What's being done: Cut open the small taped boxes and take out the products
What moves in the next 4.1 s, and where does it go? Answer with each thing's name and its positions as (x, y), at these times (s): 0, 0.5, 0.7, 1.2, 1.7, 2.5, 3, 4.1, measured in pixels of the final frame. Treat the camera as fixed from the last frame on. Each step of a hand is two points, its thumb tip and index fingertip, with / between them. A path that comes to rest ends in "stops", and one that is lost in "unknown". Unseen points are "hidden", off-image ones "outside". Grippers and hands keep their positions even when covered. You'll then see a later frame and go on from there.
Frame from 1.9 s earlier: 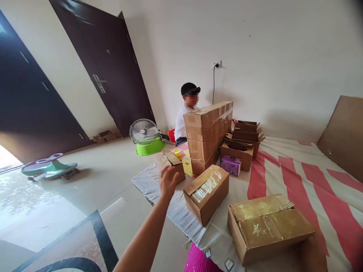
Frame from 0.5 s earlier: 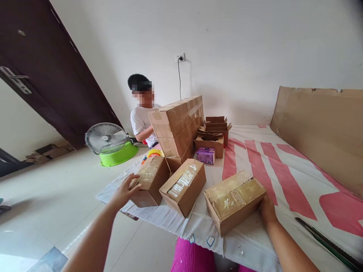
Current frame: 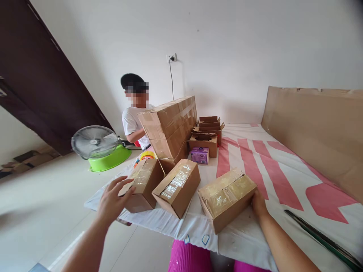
wide small taped cardboard box: (228, 198) (247, 213) (251, 212) (250, 212) (244, 214) (248, 213) (249, 212) (243, 217)
green utility knife: (320, 237) (320, 237) (321, 236) (299, 198) (225, 190) (269, 199) (312, 216) hidden
left hand: (136, 188)/(136, 183) (222, 223)/(216, 199) (222, 221)/(225, 207) (222, 224)/(227, 213) (223, 224)/(226, 213) (221, 222)/(225, 213) (217, 219)/(215, 205) (216, 240)/(225, 225)
right hand: (253, 184)/(245, 184) (279, 226)/(271, 218) (301, 230)/(298, 225) (299, 207)/(303, 196) (242, 193)/(226, 190) (287, 205)/(264, 199) (319, 222)/(311, 207) (255, 218)/(248, 191)

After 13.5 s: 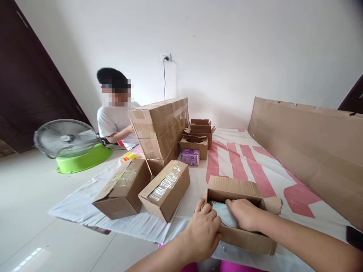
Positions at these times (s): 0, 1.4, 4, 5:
wide small taped cardboard box: (239, 215) (206, 163) hidden (200, 154)
pink and teal wet wipes pack: (224, 214) (235, 217) (217, 194) (217, 194)
left hand: (221, 239)/(217, 231) (230, 214)/(218, 195) unknown

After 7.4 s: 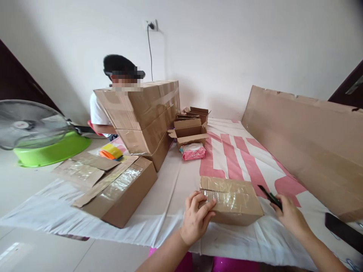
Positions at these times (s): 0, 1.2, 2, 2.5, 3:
green utility knife: (272, 199) (277, 199) (283, 221) (286, 235) (286, 235)
left hand: (211, 210)/(215, 200) (209, 209)/(214, 202) (197, 215)/(206, 212) (193, 200)/(199, 198) (202, 199)/(201, 199)
right hand: (274, 201)/(273, 198) (287, 202)/(271, 191) (249, 220)/(245, 204) (232, 221)/(231, 213) (253, 213)/(252, 200)

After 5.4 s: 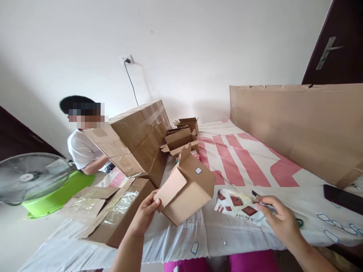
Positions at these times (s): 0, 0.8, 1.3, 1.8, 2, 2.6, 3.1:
narrow small taped cardboard box: (185, 187) (191, 191) (179, 177) (177, 170) stops
white and brown snack packet: (239, 205) (239, 205) (239, 205) (239, 205) (239, 205) (229, 184) (225, 168)
small white sticker label: (199, 171) (199, 171) (235, 175) hidden hidden hidden hidden
left hand: (161, 199)/(165, 193) (167, 202)/(166, 203) (168, 192)/(165, 195) unknown
right hand: (258, 204)/(259, 204) (220, 180)/(218, 179) (240, 174)/(241, 178) (332, 215)/(335, 222) (321, 208)/(318, 207) (242, 190)/(244, 183) (234, 169)/(234, 164)

